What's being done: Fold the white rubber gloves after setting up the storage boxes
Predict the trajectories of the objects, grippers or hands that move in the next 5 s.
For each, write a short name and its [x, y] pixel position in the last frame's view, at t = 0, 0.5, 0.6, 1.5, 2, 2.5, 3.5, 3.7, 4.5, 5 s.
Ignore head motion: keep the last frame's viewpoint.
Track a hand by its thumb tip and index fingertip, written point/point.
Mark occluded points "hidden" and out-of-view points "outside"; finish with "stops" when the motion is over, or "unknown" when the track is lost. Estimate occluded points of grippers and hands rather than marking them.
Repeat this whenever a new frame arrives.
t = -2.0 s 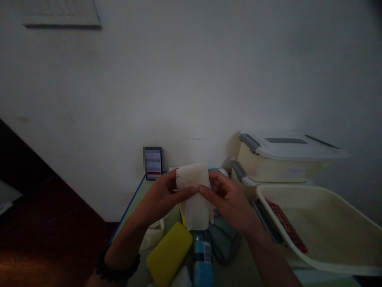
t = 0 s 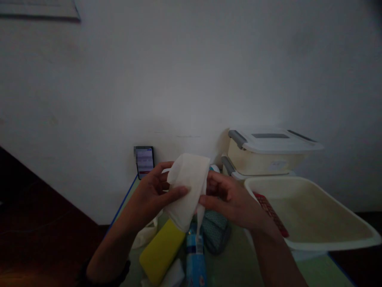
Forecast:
white rubber glove: [187, 189] [186, 190] [186, 190] [190, 187] [191, 193] [191, 198] [189, 193] [186, 190] [185, 190] [183, 190]
left hand: [190, 189]/[181, 170] [190, 191]/[182, 171] [191, 191]/[182, 170] [187, 186]/[184, 176] [185, 184]/[188, 186] [186, 187]/[188, 184] [189, 191]/[190, 182] [186, 186]/[185, 179] [191, 189]/[185, 175] [190, 188]/[184, 174]
right hand: [196, 200]/[190, 187] [190, 199]/[187, 185] [190, 200]/[186, 186] [197, 187]/[194, 181] [198, 188]/[195, 180] [196, 184]/[189, 185] [196, 186]/[192, 179] [198, 195]/[193, 181] [197, 190]/[195, 183] [198, 186]/[192, 186]

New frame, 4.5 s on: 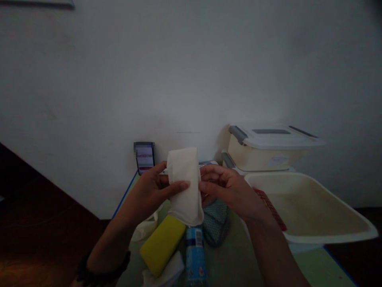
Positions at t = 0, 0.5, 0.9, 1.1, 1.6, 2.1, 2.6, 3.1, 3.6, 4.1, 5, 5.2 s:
white rubber glove: [184, 185] [182, 184] [186, 184] [187, 181] [191, 180] [189, 189] [184, 187] [184, 184] [185, 188] [185, 188] stops
left hand: [190, 183]/[184, 170] [190, 183]/[184, 169] [191, 184]/[186, 171] [185, 178]/[186, 172] [187, 183]/[186, 171] [184, 180]/[191, 180] [187, 179]/[188, 184] [167, 164]/[165, 161] [154, 149]/[154, 148] [157, 155]/[150, 143] [144, 157]/[132, 149] [148, 158]/[135, 149]
right hand: [197, 185]/[195, 178] [197, 181]/[192, 181] [193, 186]/[191, 177] [194, 183]/[193, 174] [197, 178]/[193, 170] [202, 179]/[191, 174] [194, 181]/[185, 165] [187, 173]/[184, 173] [185, 179]/[183, 178] [184, 179]/[181, 180] stops

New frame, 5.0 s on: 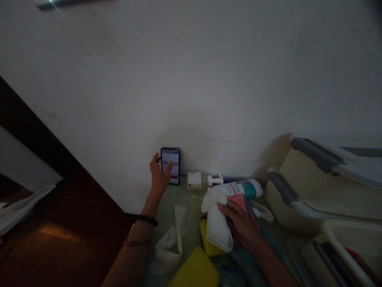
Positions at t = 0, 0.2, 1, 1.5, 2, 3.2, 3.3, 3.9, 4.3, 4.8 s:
white rubber glove: [217, 218] [217, 218] [237, 223] [247, 239] [261, 257] [251, 236] [253, 236] [256, 238] [271, 251] [282, 241]
left hand: [170, 163]/[158, 153] [174, 165]/[161, 153] [239, 192]/[236, 197] [253, 214]/[242, 209] [261, 225]/[252, 213] [260, 221]/[254, 208] [264, 228]/[263, 217] [268, 230]/[258, 214] [266, 238]/[261, 224] [245, 203]/[259, 221]
right hand: [217, 204]/[212, 202] [217, 204]/[212, 202] [242, 206]/[230, 202] [257, 220]/[243, 226] [270, 232]/[251, 214] [263, 236]/[246, 217] [263, 230]/[251, 219] [274, 242]/[258, 226] [280, 233]/[270, 221] [287, 215]/[270, 200]

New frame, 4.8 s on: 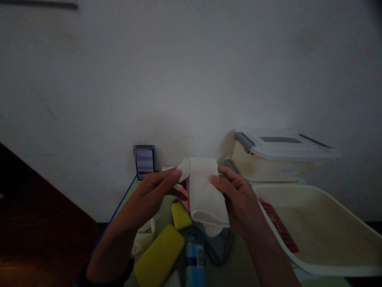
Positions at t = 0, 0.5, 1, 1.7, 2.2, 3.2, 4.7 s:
white rubber glove: [206, 192] [197, 194] [201, 197] [202, 195] [201, 196] [188, 181] [183, 175]
left hand: [184, 173]/[196, 184] [192, 194]/[190, 183] [189, 182]/[192, 188] [188, 180]/[176, 173] [191, 180]/[187, 180] [184, 171]/[177, 166] [179, 162]/[174, 146]
right hand: [209, 177]/[205, 172] [202, 187]/[199, 175] [199, 187]/[198, 178] [196, 187]/[198, 176] [195, 188]/[197, 175] [198, 186]/[196, 175] [195, 190]/[203, 173]

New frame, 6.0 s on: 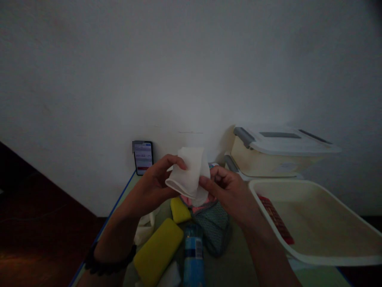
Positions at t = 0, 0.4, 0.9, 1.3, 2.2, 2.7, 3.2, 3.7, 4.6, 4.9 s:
white rubber glove: [190, 174] [192, 172] [192, 171] [192, 170] [191, 169] [194, 174] [193, 175] [191, 180] [187, 188] [188, 186]
left hand: [191, 189]/[187, 171] [187, 169]/[187, 172] [182, 172]/[180, 171] [185, 169]/[184, 169] [196, 193]/[198, 166] [192, 177]/[197, 168] [198, 193]/[195, 166] [189, 183]/[188, 166] [185, 198]/[182, 160] [195, 187]/[191, 166]
right hand: [197, 177]/[209, 189] [202, 181]/[205, 185] [199, 185]/[204, 179] [200, 182]/[207, 183] [201, 180]/[199, 183] [200, 184]/[210, 179] [202, 185]/[213, 174] [203, 192]/[209, 164] [201, 194]/[209, 151] [201, 188]/[207, 169]

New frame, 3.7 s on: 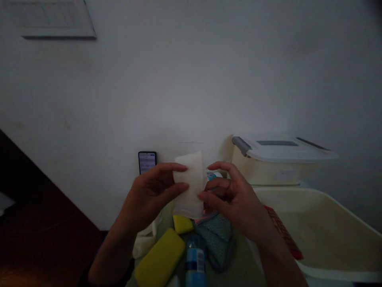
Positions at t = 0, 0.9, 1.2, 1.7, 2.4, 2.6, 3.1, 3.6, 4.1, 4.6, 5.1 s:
white rubber glove: [190, 185] [186, 192] [187, 190] [192, 192] [203, 192] [202, 189] [204, 195] [203, 181] [207, 182] [205, 187] [207, 196]
left hand: [188, 187]/[187, 171] [184, 201]/[181, 166] [193, 190]/[189, 171] [201, 198]/[185, 149] [212, 201]/[211, 186] [212, 198]/[212, 185] [212, 212]/[211, 205] [207, 206]/[207, 189] [205, 197]/[210, 191] [199, 189]/[211, 190] [210, 233]/[222, 193]
right hand: [200, 196]/[207, 171] [199, 197]/[206, 158] [199, 193]/[205, 176] [208, 185]/[207, 171] [212, 174]/[216, 169] [216, 171]/[220, 168] [225, 169]/[231, 165] [229, 171]/[222, 168] [219, 173]/[228, 166] [220, 173]/[225, 162] [217, 173]/[217, 163]

